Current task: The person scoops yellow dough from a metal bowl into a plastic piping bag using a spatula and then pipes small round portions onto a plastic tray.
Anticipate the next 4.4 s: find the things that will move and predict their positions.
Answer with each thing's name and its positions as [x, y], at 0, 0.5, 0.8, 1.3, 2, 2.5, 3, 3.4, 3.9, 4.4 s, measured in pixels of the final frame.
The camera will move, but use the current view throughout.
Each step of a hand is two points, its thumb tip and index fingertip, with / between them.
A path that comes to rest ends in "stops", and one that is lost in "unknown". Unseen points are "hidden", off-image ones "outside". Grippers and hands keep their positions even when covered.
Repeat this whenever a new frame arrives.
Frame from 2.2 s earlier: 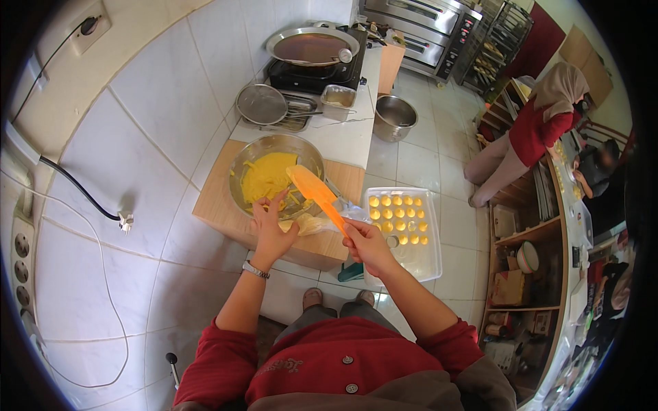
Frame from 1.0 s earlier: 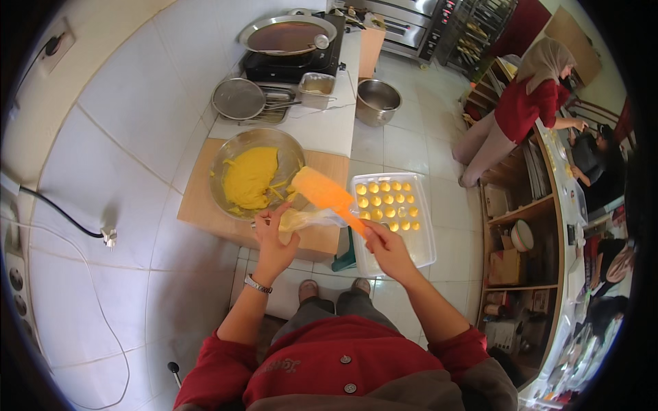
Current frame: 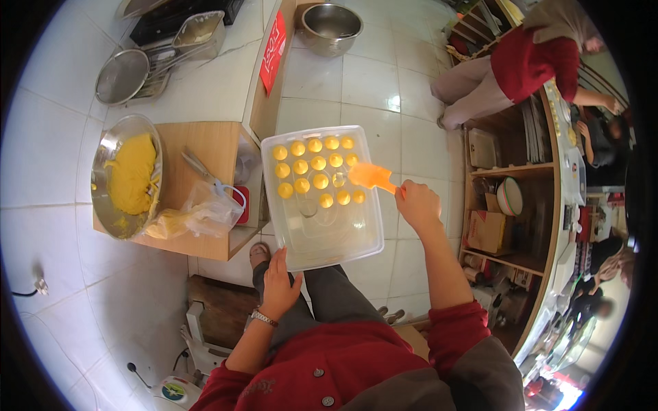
orange spatula: [380, 180] [364, 179] [365, 178] [358, 173] [358, 171] [364, 174] [357, 174] [349, 175] [341, 176] [336, 177]
round yellow dough portion: [321, 181] [321, 181] [321, 181] [321, 181] [321, 181] [321, 181] [321, 181] [319, 182] [313, 182] [308, 184]
left hand: [299, 276]/[283, 248] [299, 269]/[277, 247] [294, 265]/[273, 243] [293, 269]/[274, 246] [290, 270]/[271, 249] [289, 268]/[269, 247] [288, 269]/[267, 248] [289, 269]/[269, 249] stops
right hand: [400, 192]/[406, 196] [388, 180]/[392, 182] [387, 180]/[386, 181] [384, 173]/[383, 176] [382, 168]/[382, 171] [386, 173]/[388, 175] [376, 174]/[385, 173] [366, 174]/[375, 175] [359, 176]/[367, 176] [353, 176]/[362, 177]

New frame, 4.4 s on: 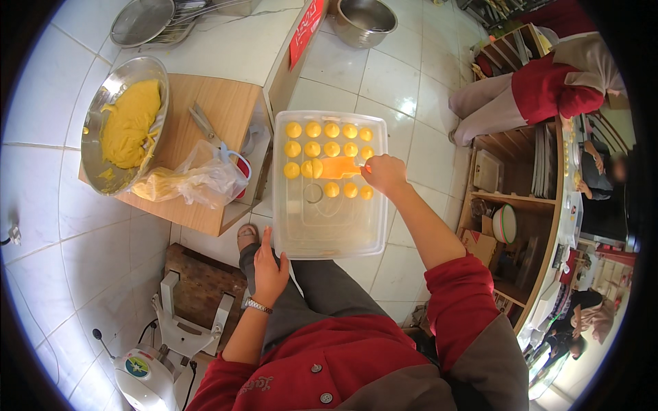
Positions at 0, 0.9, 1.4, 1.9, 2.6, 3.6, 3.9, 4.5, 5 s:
orange spatula: [347, 167] [338, 169] [332, 169] [329, 169] [330, 172] [206, 107] [172, 153] [298, 106] [346, 170]
round yellow dough portion: [317, 169] [310, 169] [301, 169] [297, 170] [302, 169] [137, 112] [144, 152] [150, 149] hidden
left hand: [283, 255]/[267, 229] [283, 255]/[268, 229] [278, 254]/[266, 226] [278, 253]/[266, 225] [280, 254]/[263, 228] [186, 235]/[171, 222] [103, 221]/[127, 193] [148, 241]/[143, 225] [285, 244]/[269, 224]
right hand: [364, 170]/[374, 173] [357, 171]/[364, 172] [349, 172]/[357, 174] [345, 173]/[353, 174] [357, 177]/[362, 177] [263, 137]/[255, 116] [227, 172]/[201, 147] [363, 147]/[355, 127] [370, 173]/[376, 176]

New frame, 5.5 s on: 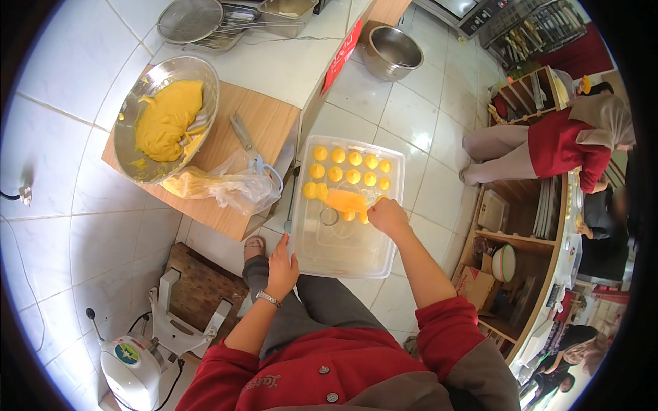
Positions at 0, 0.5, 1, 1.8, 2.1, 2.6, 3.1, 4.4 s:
orange spatula: [353, 203] [350, 191] [343, 192] [339, 194] [336, 194] [335, 194] [343, 195] [227, 158]
round yellow dough portion: [322, 191] [321, 191] [315, 191] [312, 190] [310, 190] [309, 190] [314, 191] [189, 151]
round yellow dough portion: [311, 190] [311, 190] [308, 191] [306, 190] [305, 189] [305, 190] [309, 190] [187, 154]
right hand: [373, 212]/[378, 213] [376, 195]/[378, 197] [367, 197]/[369, 199] [361, 201]/[364, 205] [355, 201]/[358, 204] [355, 200]/[355, 202] [366, 201]/[366, 202] [285, 180]/[255, 152]

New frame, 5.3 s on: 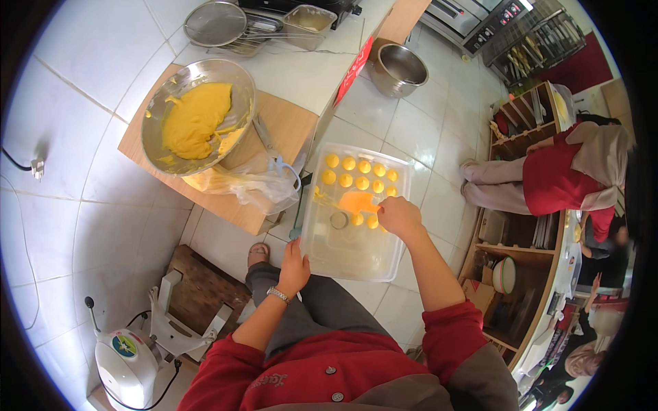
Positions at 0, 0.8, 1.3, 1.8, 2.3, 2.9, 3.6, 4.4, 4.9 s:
orange spatula: [364, 204] [396, 206] [392, 207] [388, 204] [374, 201] [346, 201] [342, 197] [360, 191] [262, 148]
right hand: [385, 212]/[385, 212] [415, 212]/[413, 210] [413, 213]/[411, 210] [409, 212]/[406, 209] [395, 206]/[397, 206] [370, 207]/[369, 208] [365, 204]/[362, 202] [386, 206]/[382, 205] [314, 179]/[293, 153]

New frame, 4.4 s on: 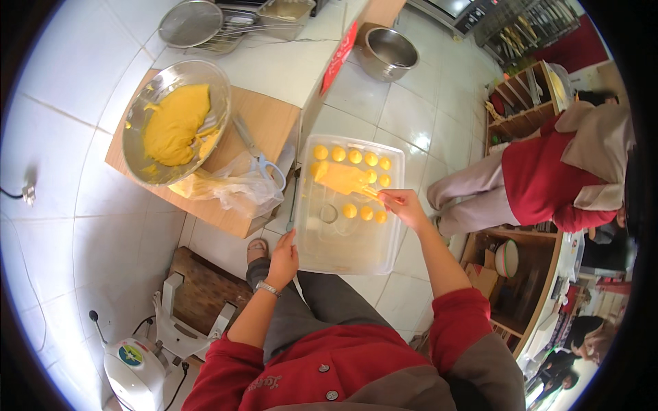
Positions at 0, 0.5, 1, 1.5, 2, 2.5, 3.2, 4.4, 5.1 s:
orange spatula: [353, 183] [237, 150] [349, 154] [326, 212] [333, 189] [328, 195] [336, 187] [350, 187] [335, 194]
right hand: [380, 198]/[377, 196] [298, 177]/[273, 152] [393, 189]/[384, 169] [353, 234]/[347, 226] [355, 207]/[352, 203] [346, 214]/[349, 211] [358, 196]/[357, 197] [383, 200]/[383, 200] [361, 202]/[358, 203]

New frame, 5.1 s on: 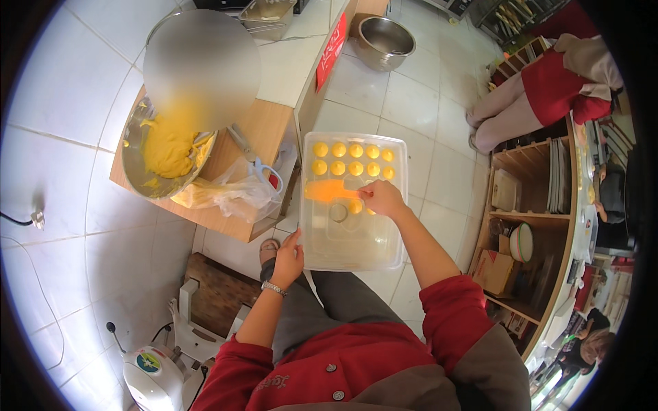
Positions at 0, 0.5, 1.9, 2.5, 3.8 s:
orange spatula: [335, 191] [342, 186] [266, 176] [316, 191] [231, 194]
clear plastic piping bag with yellow dough: [226, 194] [226, 194] [226, 194] [191, 232] [117, 62]
left hand: [300, 249]/[299, 230] [298, 249]/[297, 229] [226, 240]/[216, 220] [190, 221]/[185, 211] [105, 44]/[111, 42]
right hand: [364, 196]/[361, 197] [370, 194]/[371, 197] [319, 210]/[294, 185] [341, 230]/[334, 222] [125, 127]/[126, 99]

